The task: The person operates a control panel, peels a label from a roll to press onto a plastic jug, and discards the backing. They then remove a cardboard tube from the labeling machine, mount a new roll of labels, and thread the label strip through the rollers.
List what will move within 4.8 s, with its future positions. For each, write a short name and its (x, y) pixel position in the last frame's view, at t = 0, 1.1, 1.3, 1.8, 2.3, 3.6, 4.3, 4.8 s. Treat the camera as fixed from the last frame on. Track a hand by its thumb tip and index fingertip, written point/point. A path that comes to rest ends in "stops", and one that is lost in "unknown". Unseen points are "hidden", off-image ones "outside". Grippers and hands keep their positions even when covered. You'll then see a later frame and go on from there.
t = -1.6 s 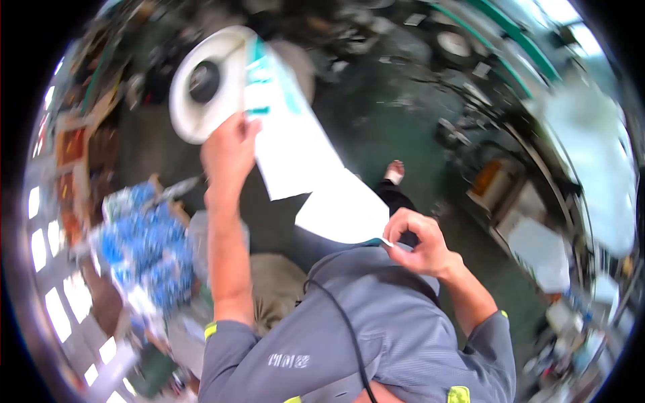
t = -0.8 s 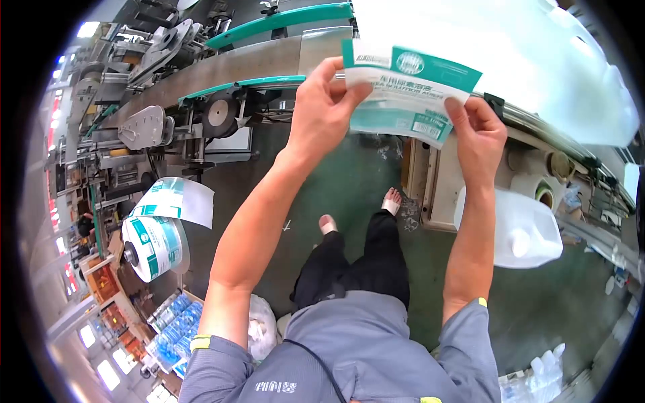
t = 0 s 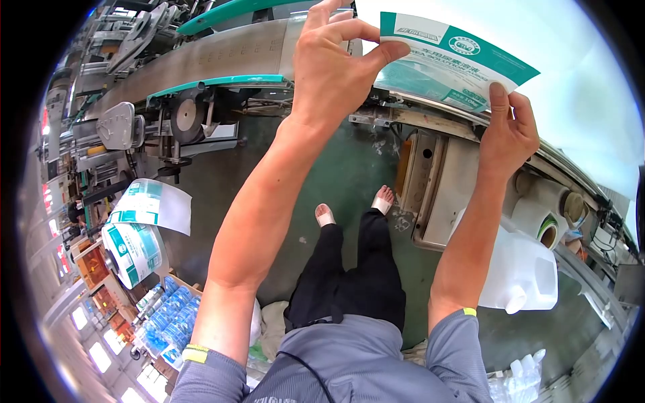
green and white label: (448, 65) (452, 68) (451, 68) (450, 61) (456, 52) stops
black retaining collar: (110, 261) hidden hidden hidden hidden (74, 253) (105, 265) (113, 263)
left hand: (404, 50)/(386, 38) (403, 46)/(395, 34) (406, 48)/(397, 38) (370, 42)/(347, 32) (404, 69)/(407, 69) (120, 279)/(119, 278) (121, 275)/(121, 275) (124, 275)/(122, 276)
right hand: (492, 85)/(495, 92) (499, 84)/(499, 88) (499, 84)/(498, 89) (508, 87)/(513, 104) unknown

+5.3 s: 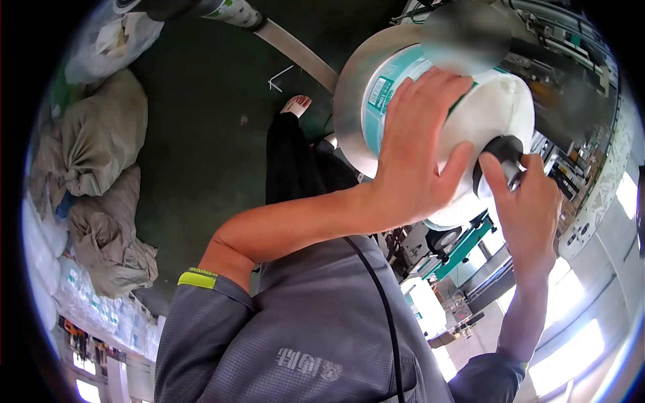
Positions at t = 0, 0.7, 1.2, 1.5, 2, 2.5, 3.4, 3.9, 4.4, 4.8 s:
green and white label: hidden hidden hidden (451, 214) (450, 236) (448, 221) (383, 350) (370, 353) (384, 333) (385, 331)
large roll of green and white labels: (453, 131) (447, 126) (463, 136) (472, 152) (465, 152) (468, 139) (448, 131) stops
white label backing strip: hidden hidden (423, 136) (354, 192) (345, 189) (360, 162) (428, 142) stops
left hand: (460, 147)/(467, 87) (416, 264)/(423, 258) (451, 229)/(448, 204) (431, 231)/(430, 221) (416, 249)/(420, 242) (412, 245)/(429, 230) (364, 348)/(385, 342) (376, 352)/(382, 349) (389, 330)/(392, 324) (391, 328)/(394, 323)
right hand: (484, 162)/(522, 168) (430, 193)/(457, 186) (444, 216)/(456, 206) (430, 248)/(452, 244) (422, 247)/(439, 246) (446, 230)/(443, 226) (367, 360)/(376, 348) (367, 353)/(368, 348) (380, 334)/(379, 331) (382, 332)/(380, 329)

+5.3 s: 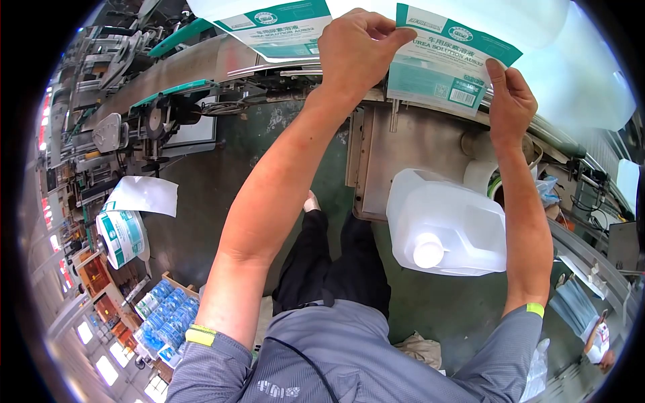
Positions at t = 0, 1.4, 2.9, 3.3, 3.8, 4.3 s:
large roll of green and white labels: (121, 237) (121, 237) (121, 237) (123, 230) (103, 251) (106, 249)
white label backing strip: (147, 195) (147, 195) (147, 195) (147, 184) (144, 222) (159, 243)
left hand: (415, 37)/(393, 33) (410, 45)/(375, 49) (153, 244)/(153, 246) (148, 199)/(153, 202) (124, 243)/(125, 236) (120, 245)/(124, 247)
right hand: (489, 63)/(487, 67) (506, 67)/(514, 87) unknown

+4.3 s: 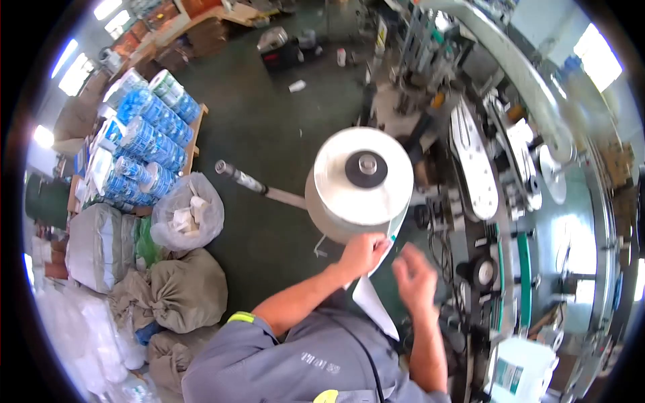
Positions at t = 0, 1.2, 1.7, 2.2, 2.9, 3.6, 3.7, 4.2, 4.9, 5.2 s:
green and white label: hidden (469, 259) (473, 402) outside outside outside outside outside outside outside
white label backing strip: (371, 282) (355, 246) (406, 224) stops
left hand: (387, 245)/(380, 246) (370, 251)/(372, 241) outside outside outside outside outside outside outside outside
right hand: (396, 263)/(404, 250) (483, 290)/(482, 285) outside outside outside outside outside outside outside outside

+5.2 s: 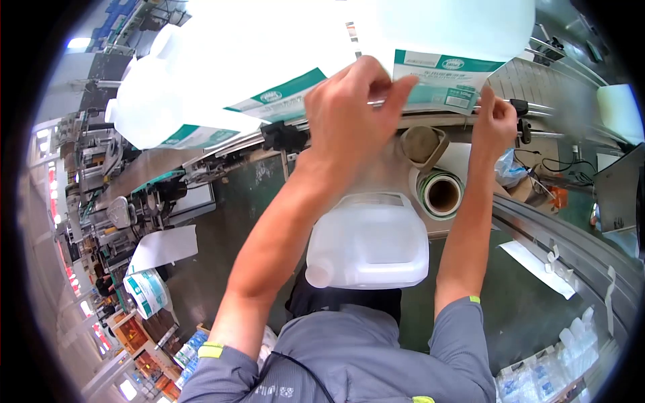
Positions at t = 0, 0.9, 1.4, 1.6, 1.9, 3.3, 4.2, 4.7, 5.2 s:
green and white label: (443, 81) (450, 64) (450, 64) (450, 64) (450, 64) hidden hidden hidden hidden
large roll of green and white labels: (146, 292) (146, 292) (146, 292) (146, 292) (146, 292) (146, 291) (141, 325) (134, 333) (125, 317)
white label backing strip: (166, 247) (166, 247) (166, 247) (166, 247) (166, 247) (175, 295) (185, 340) (165, 332) (141, 303)
right hand: (479, 88)/(481, 100) (488, 63)/(476, 63) (414, 46)/(380, 38) (441, 111)/(393, 90) (342, 323)/(331, 300) (132, 273)/(138, 271) (194, 349)/(195, 344) (155, 354)/(154, 352) (138, 323)/(137, 322)

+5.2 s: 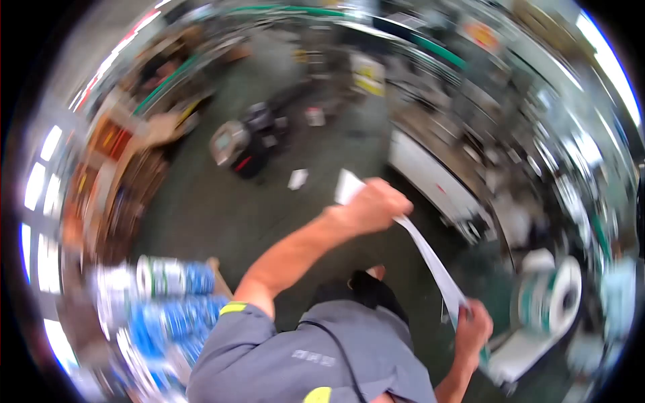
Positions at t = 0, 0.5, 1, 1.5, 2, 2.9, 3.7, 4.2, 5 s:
large roll of green and white labels: (547, 298) (573, 268) (577, 282) (572, 289) (569, 292) (559, 295) stops
white label backing strip: (425, 252) (545, 187) (572, 199) (563, 199) (563, 195) (509, 202) (492, 191) (478, 171) (538, 121)
left hand: (398, 212)/(395, 213) (550, 116)/(549, 107) (590, 135)/(591, 129) (579, 137)/(580, 129) (579, 135)/(578, 123) (516, 140)/(519, 136) (506, 132)/(510, 129) (476, 107)/(483, 107) (514, 68)/(518, 65)
right hand: (464, 308)/(466, 304) (579, 282)/(580, 286) (581, 274)/(580, 281) (579, 273)/(578, 278) (576, 271)/(574, 277) (533, 228)/(531, 224) (525, 227)/(522, 223) (495, 196)/(493, 199) (555, 117)/(557, 111)

